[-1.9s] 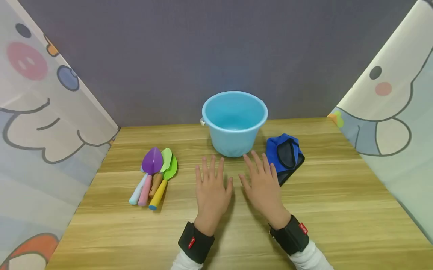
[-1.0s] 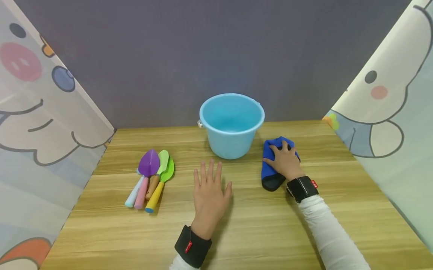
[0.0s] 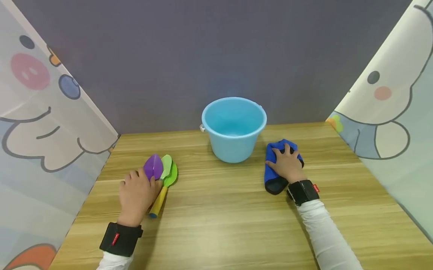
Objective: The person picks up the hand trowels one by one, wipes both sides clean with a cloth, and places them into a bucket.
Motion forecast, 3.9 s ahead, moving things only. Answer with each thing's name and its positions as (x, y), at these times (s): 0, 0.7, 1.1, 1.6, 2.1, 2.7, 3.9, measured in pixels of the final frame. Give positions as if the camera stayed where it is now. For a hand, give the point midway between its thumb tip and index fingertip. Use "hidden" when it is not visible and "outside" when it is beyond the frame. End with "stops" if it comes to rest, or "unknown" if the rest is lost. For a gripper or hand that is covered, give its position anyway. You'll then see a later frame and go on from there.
purple trowel with pink handle: (152, 175) (150, 179) (150, 179) (149, 170) (173, 145) (203, 131) (225, 134)
left hand: (142, 179) (143, 192) (142, 192) (139, 183) (161, 161) (194, 146) (214, 151)
right hand: (272, 155) (272, 155) (273, 155) (275, 156) (278, 155) (281, 152) (288, 143)

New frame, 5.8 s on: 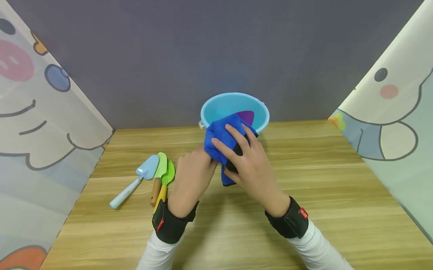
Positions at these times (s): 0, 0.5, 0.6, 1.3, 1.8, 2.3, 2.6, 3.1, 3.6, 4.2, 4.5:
purple trowel with pink handle: (229, 133) (228, 131) (228, 130) (233, 133) (233, 135) (230, 141) (229, 141) (232, 142) (233, 142) (236, 140) (235, 139)
blue and black cloth: (229, 143) (224, 149) (223, 149) (229, 146) (233, 143) (242, 139) (248, 136) (256, 134) (261, 132) (273, 129) (283, 125)
left hand: (211, 159) (207, 159) (206, 159) (214, 160) (217, 158) (218, 158) (220, 157) (222, 158) (222, 159) (222, 159) (219, 157)
right hand: (216, 157) (214, 160) (214, 160) (220, 153) (224, 151) (234, 144) (240, 139) (248, 134) (255, 130) (268, 122) (280, 118)

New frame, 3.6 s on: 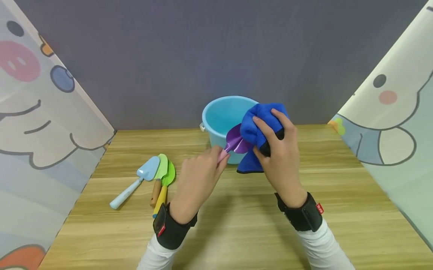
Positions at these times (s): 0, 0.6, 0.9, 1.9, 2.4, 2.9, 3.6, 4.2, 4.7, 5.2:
purple trowel with pink handle: (233, 143) (236, 142) (235, 140) (228, 136) (226, 135) (228, 137) (231, 131) (233, 133) stops
blue and black cloth: (261, 134) (272, 131) (282, 128) (277, 128) (271, 126) (265, 132) (223, 149) (226, 149) (229, 146) (232, 145)
left hand: (223, 160) (222, 161) (219, 158) (213, 152) (211, 150) (214, 150) (208, 153) (210, 153) (214, 153) (215, 151)
right hand: (255, 132) (268, 125) (279, 121) (274, 123) (268, 121) (259, 133) (214, 158) (217, 154) (221, 151) (225, 148)

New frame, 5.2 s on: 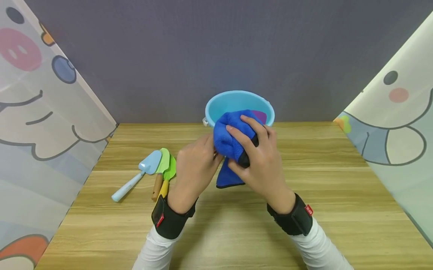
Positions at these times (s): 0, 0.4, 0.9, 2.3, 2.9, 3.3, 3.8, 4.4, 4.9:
blue and black cloth: (236, 141) (240, 140) (242, 139) (253, 136) (258, 134) (260, 132) (263, 131) (266, 131) (273, 129)
left hand: (218, 148) (217, 147) (219, 146) (224, 145) (224, 145) (225, 145) stops
right hand: (228, 144) (231, 141) (235, 139) (251, 129) (255, 127) (258, 125) (260, 123) (266, 120) (273, 116)

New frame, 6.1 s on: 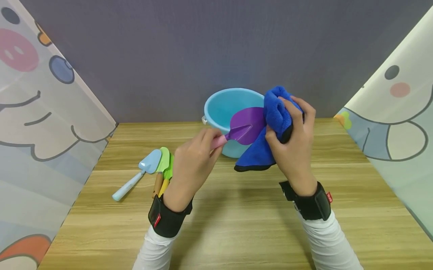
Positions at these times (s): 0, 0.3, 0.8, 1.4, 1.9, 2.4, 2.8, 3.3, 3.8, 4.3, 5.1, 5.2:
purple trowel with pink handle: (239, 131) (239, 130) (239, 130) (236, 127) (230, 122) (240, 120) (240, 120) stops
blue and black cloth: (275, 124) (278, 124) (281, 122) (280, 122) (253, 135) (233, 140) (233, 140) (234, 140) (236, 138) (238, 138) (242, 135) (243, 135)
left hand: (221, 139) (221, 140) (220, 139) (217, 136) (215, 135) (219, 142) (219, 140) (217, 147) (216, 149) (218, 149) (220, 145) (221, 144)
right hand: (277, 112) (280, 111) (284, 110) (283, 113) (248, 134) (225, 147) (224, 147) (226, 145) (227, 144) (229, 142) (233, 139) (234, 139)

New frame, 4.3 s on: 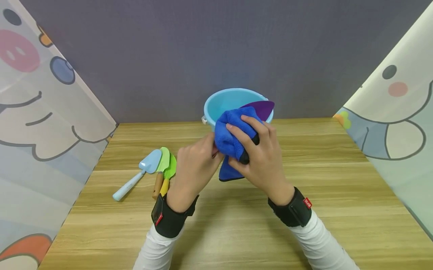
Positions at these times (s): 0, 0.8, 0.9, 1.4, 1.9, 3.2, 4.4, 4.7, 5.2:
purple trowel with pink handle: (241, 121) (241, 123) (241, 123) (241, 125) (241, 126) (236, 131) (240, 129) stops
blue and black cloth: (237, 137) (241, 135) (242, 135) (245, 133) (248, 132) (253, 130) (273, 123) (274, 124) (279, 121)
left hand: (218, 148) (219, 145) (220, 144) (223, 141) (225, 141) (226, 143) stops
right hand: (229, 142) (232, 139) (233, 138) (236, 135) (237, 133) (244, 131) (267, 117) (269, 116) (275, 114)

